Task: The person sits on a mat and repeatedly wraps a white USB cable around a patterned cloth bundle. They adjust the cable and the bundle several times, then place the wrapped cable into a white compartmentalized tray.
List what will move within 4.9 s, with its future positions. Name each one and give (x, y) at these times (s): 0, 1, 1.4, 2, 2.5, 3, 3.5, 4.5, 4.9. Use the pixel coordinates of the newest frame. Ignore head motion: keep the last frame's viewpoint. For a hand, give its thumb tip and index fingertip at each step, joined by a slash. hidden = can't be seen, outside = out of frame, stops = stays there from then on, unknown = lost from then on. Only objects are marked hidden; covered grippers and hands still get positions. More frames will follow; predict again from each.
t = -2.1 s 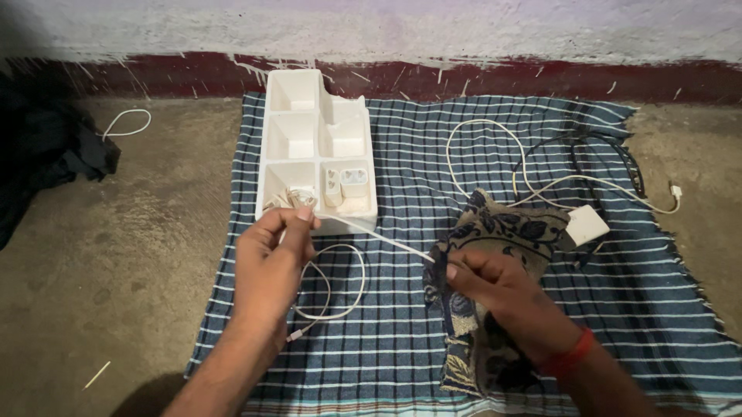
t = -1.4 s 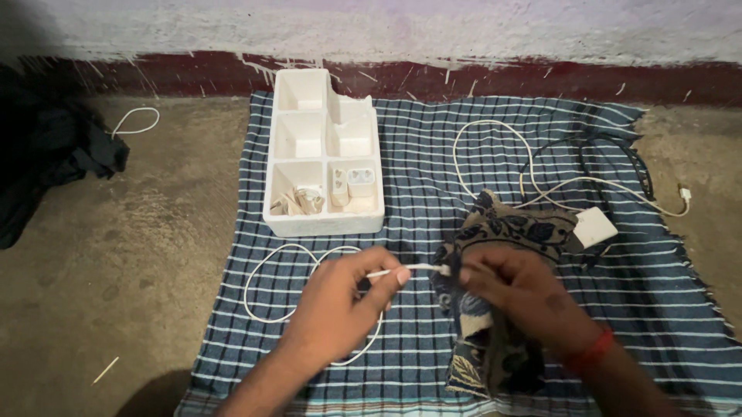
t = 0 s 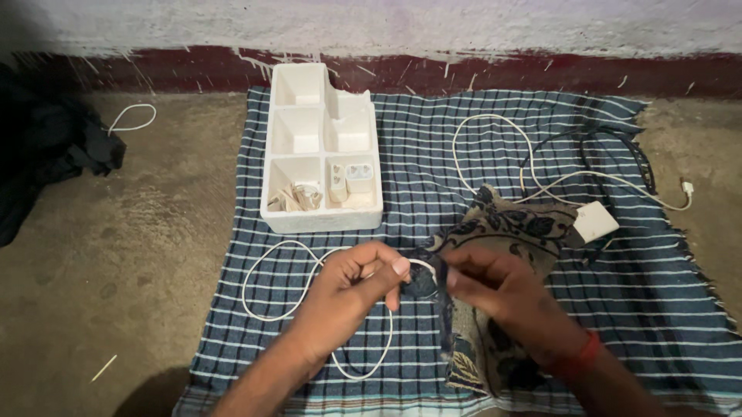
white USB cable: (319, 264) (319, 272) (324, 262) (319, 258) (319, 261) (322, 262) (391, 288) (414, 308) (376, 259)
floral patterned cloth: (496, 278) (493, 293) (502, 278) (495, 270) (497, 276) (499, 284) (498, 283) (498, 278) (498, 276)
left hand: (404, 265)/(408, 280) (412, 283)/(420, 286) (411, 287)/(420, 289) (413, 276)/(421, 270) (415, 276)/(420, 275) (405, 265)/(409, 272) (374, 243)/(391, 252) (409, 273)/(395, 297) (336, 213)/(344, 250)
right hand: (452, 277)/(440, 267) (445, 278)/(432, 276) (446, 294)/(432, 282) (447, 275)/(426, 278) (447, 276)/(433, 281) (472, 251)/(459, 260) (493, 232)/(477, 236) (440, 275)/(426, 278) (442, 285)/(431, 286)

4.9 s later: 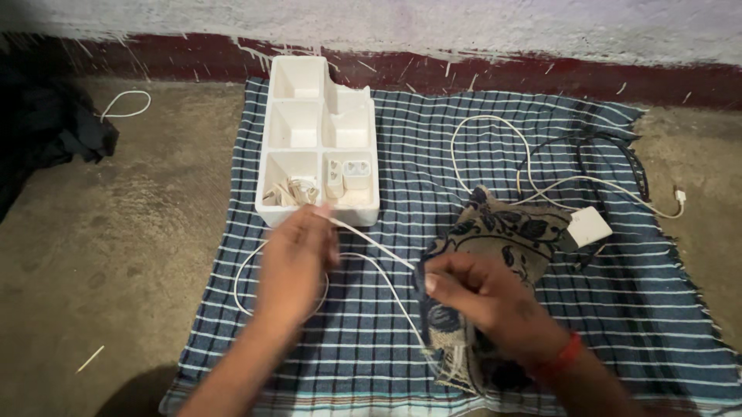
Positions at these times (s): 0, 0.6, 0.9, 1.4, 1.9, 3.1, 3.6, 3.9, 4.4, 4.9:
white USB cable: (369, 257) (402, 312) (387, 298) (352, 305) (371, 226) (376, 261) (393, 300) (357, 275) (365, 277) (385, 305)
left hand: (330, 210)/(337, 247) (396, 296)/(394, 275) (373, 248)/(378, 270) (386, 262)/(376, 301) (260, 204)/(270, 223) (350, 267)/(301, 199) (393, 267)/(382, 288) (320, 226)/(326, 248) (349, 247)/(325, 207) (387, 268)/(394, 265)
right hand: (434, 285)/(423, 286) (449, 283)/(443, 292) (448, 275)/(439, 286) (453, 269)/(439, 278) (462, 260)/(447, 271) (458, 260)/(444, 268) (449, 272)/(440, 285) (476, 247)/(460, 258) (456, 268)/(453, 283) (437, 286)/(433, 294)

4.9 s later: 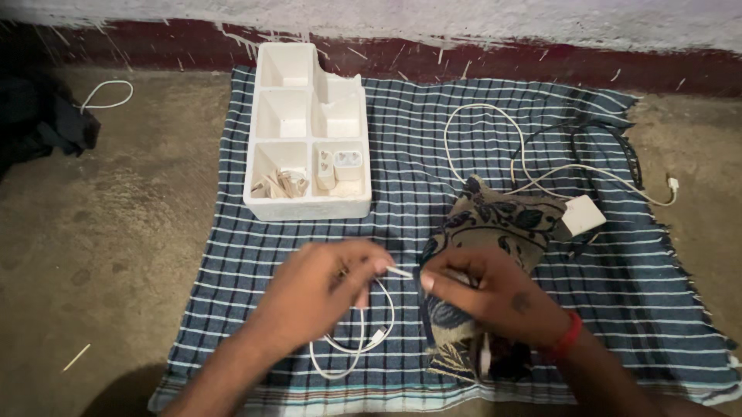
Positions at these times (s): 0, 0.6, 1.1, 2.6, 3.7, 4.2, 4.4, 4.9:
white USB cable: (377, 301) (359, 285) (375, 311) (378, 306) (385, 300) (415, 254) (420, 269) (430, 267)
floral patterned cloth: (487, 266) (487, 274) (484, 272) (478, 278) (487, 289) stops
left hand: (378, 264)/(385, 260) (332, 232)/(331, 230) (381, 285)/(378, 256) (359, 297)/(360, 259) (375, 292)/(365, 271) (339, 250)/(346, 241) (374, 262)/(381, 251) (351, 242)/(354, 254)
right hand: (430, 280)/(425, 289) (476, 241)/(465, 245) (429, 273)/(429, 265) (464, 269)/(457, 260) (414, 276)/(402, 274) (557, 210)/(586, 170) (470, 240)/(464, 201) (480, 234)/(468, 224)

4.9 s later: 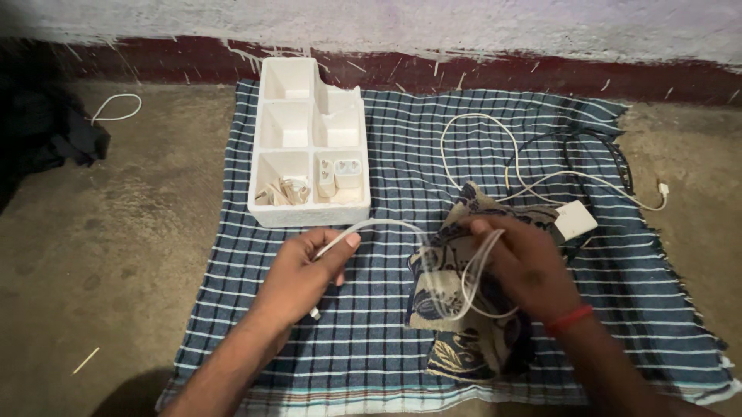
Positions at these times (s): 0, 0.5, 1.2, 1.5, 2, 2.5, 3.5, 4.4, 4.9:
white USB cable: (429, 266) (414, 234) (434, 284) (425, 256) (368, 323) (356, 355) (432, 272) (373, 266) (394, 269)
left hand: (353, 242)/(355, 253) (322, 217)/(331, 240) (388, 268)/(420, 278) (350, 237)/(389, 219) (316, 220)/(312, 180) (327, 235)/(336, 218) (397, 289)/(418, 266) (347, 225)/(376, 202) (395, 276)/(400, 245)
right hand: (478, 234)/(466, 225) (493, 230)/(483, 194) (464, 225)/(444, 242) (404, 286)/(399, 281) (370, 355)/(357, 326) (381, 380)/(388, 390) (478, 271)/(453, 300) (391, 293)/(374, 300) (406, 313)/(399, 302)

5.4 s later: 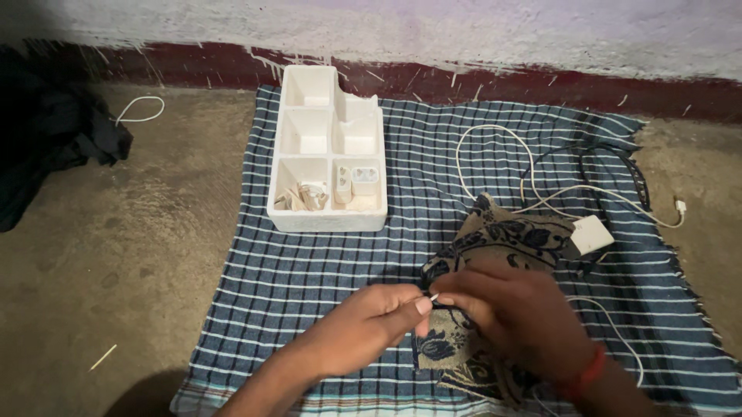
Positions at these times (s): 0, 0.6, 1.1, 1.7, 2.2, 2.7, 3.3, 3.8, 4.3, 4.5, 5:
white USB cable: (434, 298) (415, 303) (370, 256) (433, 298) (419, 302) (393, 257) (207, 165) (374, 235) (410, 269) stops
left hand: (428, 305)/(424, 336) (408, 269)/(409, 317) (358, 225)/(401, 220) (418, 285)/(421, 315) (405, 263)/(406, 307) (357, 226)/(361, 259) (143, 147)/(146, 175) (341, 215)/(345, 252) (385, 245)/(382, 285) stops
right hand: (451, 302)/(438, 286) (434, 279)/(424, 298) (408, 303)/(385, 297) (437, 303)/(434, 291) (439, 274)/(429, 299) (429, 278)/(413, 287) (498, 265)/(499, 292) (483, 235)/(464, 247) (465, 244)/(448, 251) (455, 250)/(437, 257) (475, 239)/(456, 249)

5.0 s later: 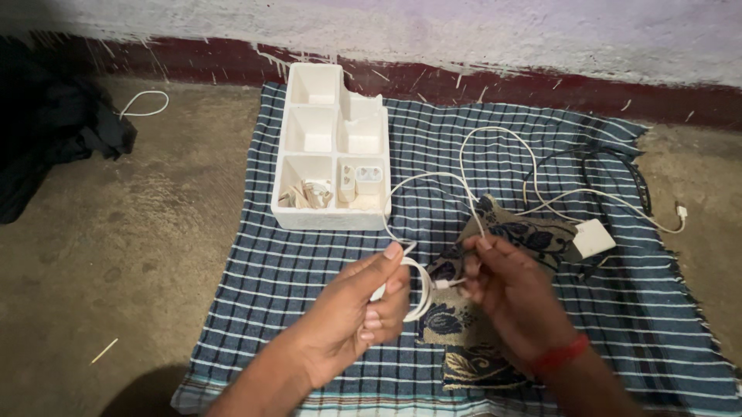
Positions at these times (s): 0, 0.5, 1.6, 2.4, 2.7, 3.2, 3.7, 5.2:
white USB cable: (417, 272) (420, 277) (418, 270) (429, 309) (428, 304) (431, 302) (375, 237) (389, 265)
left hand: (395, 247)/(392, 290) (398, 252)/(393, 297) (418, 274)/(416, 290) (418, 266)/(417, 306) (408, 255)/(411, 298) (407, 252)/(401, 299) (340, 206)/(335, 253) (364, 230)/(368, 269)
right hand: (482, 242)/(463, 252) (476, 248)/(461, 249) (426, 309)/(416, 300) (437, 279)/(426, 296) (439, 274)/(435, 310) (444, 279)/(432, 305) (476, 260)/(467, 271) (439, 313)/(420, 304)

